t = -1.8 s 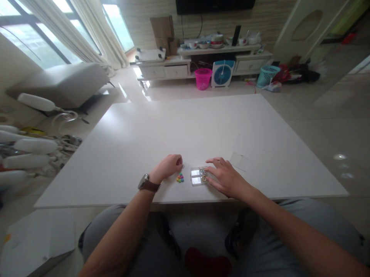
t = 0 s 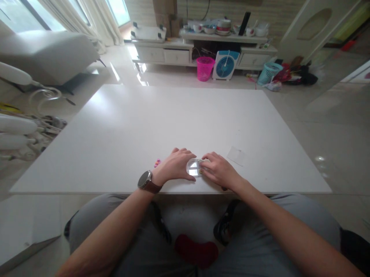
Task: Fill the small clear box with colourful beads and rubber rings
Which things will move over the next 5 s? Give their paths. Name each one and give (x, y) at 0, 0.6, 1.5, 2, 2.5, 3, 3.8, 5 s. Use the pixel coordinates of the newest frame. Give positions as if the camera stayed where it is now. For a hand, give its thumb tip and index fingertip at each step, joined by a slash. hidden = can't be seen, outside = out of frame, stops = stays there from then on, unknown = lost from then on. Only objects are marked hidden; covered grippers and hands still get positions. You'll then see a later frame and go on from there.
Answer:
green bead: (176, 172) (176, 172) (176, 172) (176, 172) (178, 169) (180, 166) hidden hidden
left hand: (196, 181)/(196, 162) (194, 178)/(197, 165) (197, 172)/(198, 157) (179, 165)/(179, 160) (177, 172)/(183, 170) (180, 168)/(182, 170) (177, 164)/(182, 166) (192, 165)/(194, 160)
right hand: (202, 170)/(200, 168) (200, 159)/(200, 161) (208, 159)/(205, 159) (206, 171)/(199, 159) (199, 170)/(195, 153) (200, 177)/(193, 161) (200, 179)/(194, 163) (198, 172)/(193, 163)

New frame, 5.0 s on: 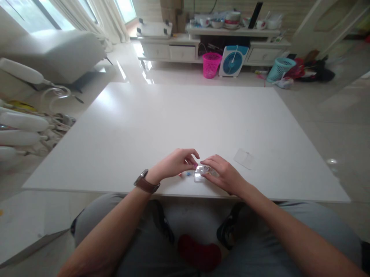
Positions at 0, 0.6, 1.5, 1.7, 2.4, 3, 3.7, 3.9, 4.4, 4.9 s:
magenta bead: (195, 165) (203, 172) hidden hidden (199, 168) hidden hidden hidden hidden (201, 169)
left hand: (197, 168)/(199, 162) (204, 174)/(203, 167) (193, 168)/(196, 166) stops
right hand: (203, 175)/(198, 165) (204, 175)/(201, 175) (200, 167)/(200, 169) (204, 171)/(199, 170) (203, 172)/(199, 169) stops

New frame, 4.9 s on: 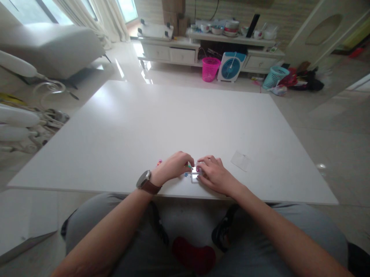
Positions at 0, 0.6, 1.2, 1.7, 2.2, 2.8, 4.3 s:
green bead: (190, 165) (190, 166) (189, 166) (189, 165) (193, 165) (197, 168) hidden
left hand: (190, 168)/(194, 168) (190, 168)/(194, 168) (190, 168)/(193, 169) (191, 169)/(193, 169) (197, 169)/(199, 162) (201, 173)/(202, 156) (198, 185)/(199, 170)
right hand: (199, 174)/(197, 170) (199, 176)/(199, 172) (199, 176)/(197, 170) (198, 177)/(195, 172) (200, 171)/(198, 167) (200, 170)/(199, 170) (205, 169)/(202, 171)

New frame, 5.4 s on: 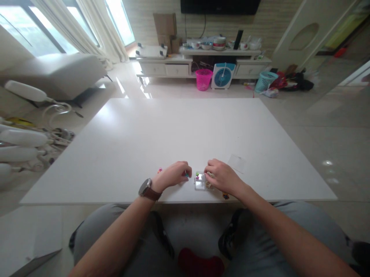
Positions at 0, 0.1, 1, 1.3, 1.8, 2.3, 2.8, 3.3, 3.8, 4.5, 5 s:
turquoise bead: (187, 175) (187, 174) (199, 171) (201, 170) (201, 175) stops
purple bead: hidden hidden hidden (193, 168) (191, 166) (192, 167) (197, 171) (200, 168) (201, 174) (202, 176) (199, 177)
left hand: (185, 177)/(190, 179) (184, 176)/(190, 177) (201, 176)/(198, 168) (196, 172)/(195, 165) (193, 168)/(192, 164) (194, 170)/(193, 165) (200, 174)/(198, 168) (200, 172)/(197, 166) (199, 182)/(200, 168) (198, 190)/(203, 167) (198, 189)/(203, 167)
right hand: (205, 173)/(207, 177) (206, 173)/(207, 177) (201, 175)/(198, 175) (204, 172)/(202, 174) (201, 174)/(202, 177) (203, 173)/(202, 173) (199, 176)/(198, 176) (201, 173)/(199, 174) (202, 176)/(201, 178) (204, 175)/(204, 179) (203, 180)/(201, 180)

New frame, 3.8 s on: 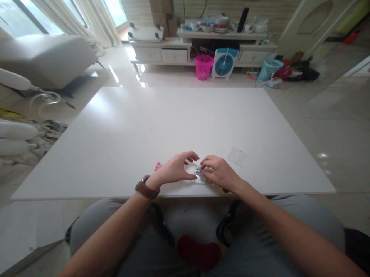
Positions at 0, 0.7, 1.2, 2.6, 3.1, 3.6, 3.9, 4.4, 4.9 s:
orange bead: hidden hidden hidden (195, 170) (202, 166) stops
left hand: (198, 177)/(200, 162) (197, 185)/(203, 162) (197, 183)/(203, 161) (198, 173)/(199, 163) (195, 168)/(195, 164) (193, 171)/(192, 171) (192, 173)/(191, 170) (197, 181)/(194, 167) (199, 185)/(196, 169)

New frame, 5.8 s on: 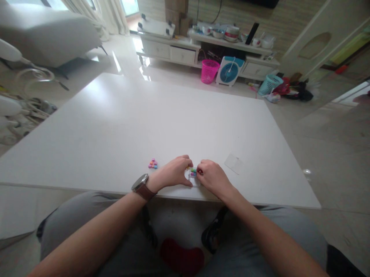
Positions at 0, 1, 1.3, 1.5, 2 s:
yellow bead: (190, 168) (193, 169) (193, 171) (198, 170) (196, 166)
left hand: (192, 187)/(192, 172) (196, 172)/(198, 163) (194, 173)/(197, 163) (191, 172)/(194, 162) (193, 186)/(196, 172)
right hand: (198, 171)/(199, 176) (196, 171)/(192, 172) (197, 171)/(194, 174) (201, 169)/(201, 173) (199, 171)/(197, 171)

